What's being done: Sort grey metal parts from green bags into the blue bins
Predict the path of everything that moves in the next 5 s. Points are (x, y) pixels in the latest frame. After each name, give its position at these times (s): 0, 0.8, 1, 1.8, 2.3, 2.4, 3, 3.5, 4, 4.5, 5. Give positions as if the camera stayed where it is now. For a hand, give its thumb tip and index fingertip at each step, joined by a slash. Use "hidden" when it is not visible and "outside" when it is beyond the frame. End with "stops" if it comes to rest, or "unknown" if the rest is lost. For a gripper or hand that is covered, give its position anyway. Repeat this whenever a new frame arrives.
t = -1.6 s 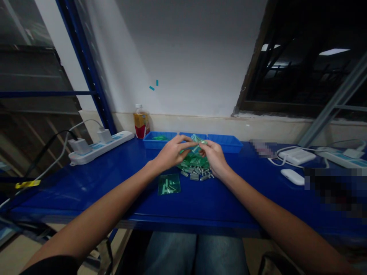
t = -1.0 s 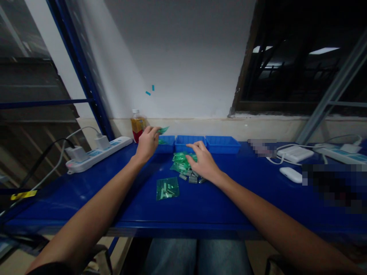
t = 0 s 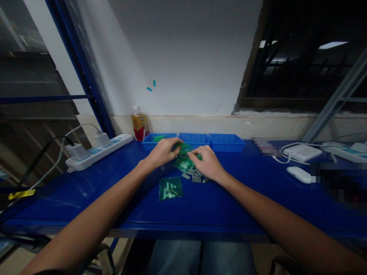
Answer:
small green plastic bag: (183, 150) (189, 138) (196, 143) (168, 128) (160, 136) stops
small green plastic bag: hidden hidden hidden hidden hidden hidden (189, 151) (192, 148) (193, 146) (197, 143) (163, 117)
left hand: (180, 149)/(184, 146) (183, 139)/(185, 142) (189, 147)/(193, 146) (166, 127)/(166, 126) (172, 134)/(169, 133) (183, 144)/(180, 143) (186, 143)/(190, 141) (190, 147)/(188, 148) (185, 138)/(188, 148) (195, 149)/(194, 148) (156, 118)/(158, 116)
right hand: (188, 154)/(190, 159) (197, 147)/(189, 144) (202, 137)/(197, 145) (195, 148)/(194, 141) (194, 153)/(194, 153) (195, 152)/(195, 152) (193, 150)/(193, 149) (198, 144)/(198, 148) (202, 146)/(201, 145) (200, 142)/(195, 145) (198, 150)/(193, 134)

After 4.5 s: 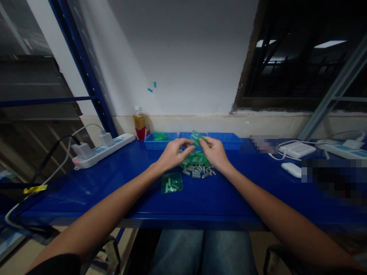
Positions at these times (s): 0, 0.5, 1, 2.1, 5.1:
small green plastic bag: (196, 141) (164, 117) (161, 133) (159, 137) (159, 137)
left hand: (194, 146)/(194, 146) (158, 118)/(159, 117) (156, 132)/(160, 128) (175, 156)/(177, 153) (211, 170)/(211, 165)
right hand: (199, 140)/(194, 143) (197, 148)/(192, 133) (196, 148)/(194, 135) (193, 157)/(193, 153) unknown

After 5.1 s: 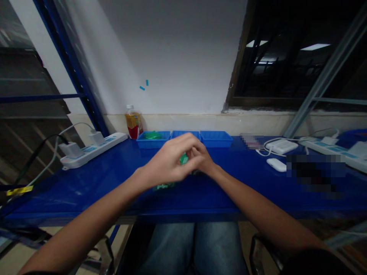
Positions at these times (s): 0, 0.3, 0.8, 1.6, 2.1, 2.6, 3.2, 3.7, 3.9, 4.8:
small grey metal part: hidden hidden (182, 139) (189, 133) (188, 135) (188, 137) hidden hidden hidden hidden
small grey metal part: hidden hidden hidden hidden (179, 147) (202, 134) (196, 136) hidden hidden hidden
left hand: (198, 167)/(198, 162) (182, 149)/(187, 142) (180, 139)/(180, 137) (170, 152)/(168, 150) (175, 146)/(175, 153) (176, 144)/(178, 144) (177, 145)/(181, 142) (175, 148)/(177, 146) (174, 149)/(176, 149) (179, 143)/(180, 138)

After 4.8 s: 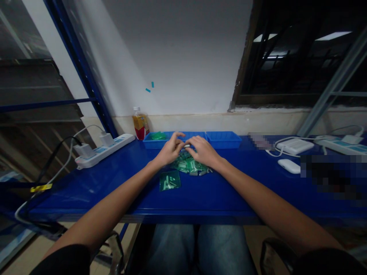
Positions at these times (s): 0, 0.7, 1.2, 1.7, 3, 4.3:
small grey metal part: hidden hidden hidden (183, 149) (186, 141) hidden
left hand: (184, 143)/(185, 137) (184, 143)/(185, 144) (181, 154)/(180, 153) (180, 151)/(179, 151) (185, 143)/(186, 145) (177, 141)/(177, 146)
right hand: (186, 149)/(186, 146) (188, 142)/(188, 141) (195, 138)/(199, 136) (191, 145)/(191, 142) (188, 142)/(187, 143) (183, 139)/(183, 137)

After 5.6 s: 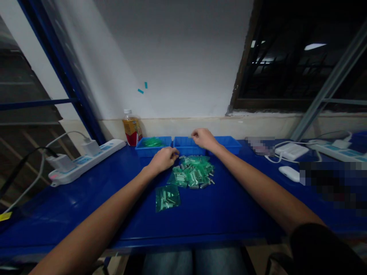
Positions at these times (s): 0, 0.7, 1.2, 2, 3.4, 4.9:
small grey metal part: hidden (184, 155) (195, 139) hidden hidden hidden
left hand: (179, 157)/(180, 156) (180, 155)/(181, 160) (176, 165)/(176, 166) (174, 166)/(175, 165) (183, 154)/(184, 154) (177, 168)/(182, 168)
right hand: (193, 139)/(192, 139) (185, 161)/(182, 155) (195, 142)/(195, 142) (184, 145)/(190, 146) (186, 157)/(186, 154) (187, 155)/(188, 154)

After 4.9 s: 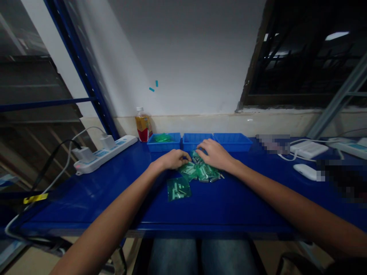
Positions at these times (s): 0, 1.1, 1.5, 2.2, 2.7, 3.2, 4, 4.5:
small green plastic bag: hidden hidden hidden hidden hidden (192, 144) (179, 127) (178, 134)
small grey metal part: hidden (197, 150) (197, 150) (198, 137) hidden hidden hidden hidden
left hand: (186, 162)/(191, 162) (194, 151)/(194, 152) (195, 152)/(195, 151) (196, 154)/(195, 151) (189, 153)/(192, 152) (184, 146)/(188, 142) (177, 131)/(177, 131) (179, 135)/(176, 135)
right hand: (196, 149)/(197, 149) (197, 153)/(197, 151) (199, 151)/(199, 153) (199, 139)/(199, 139) (192, 143)/(194, 141) (198, 139)/(197, 147) (201, 148)/(203, 140) (202, 150)/(200, 148)

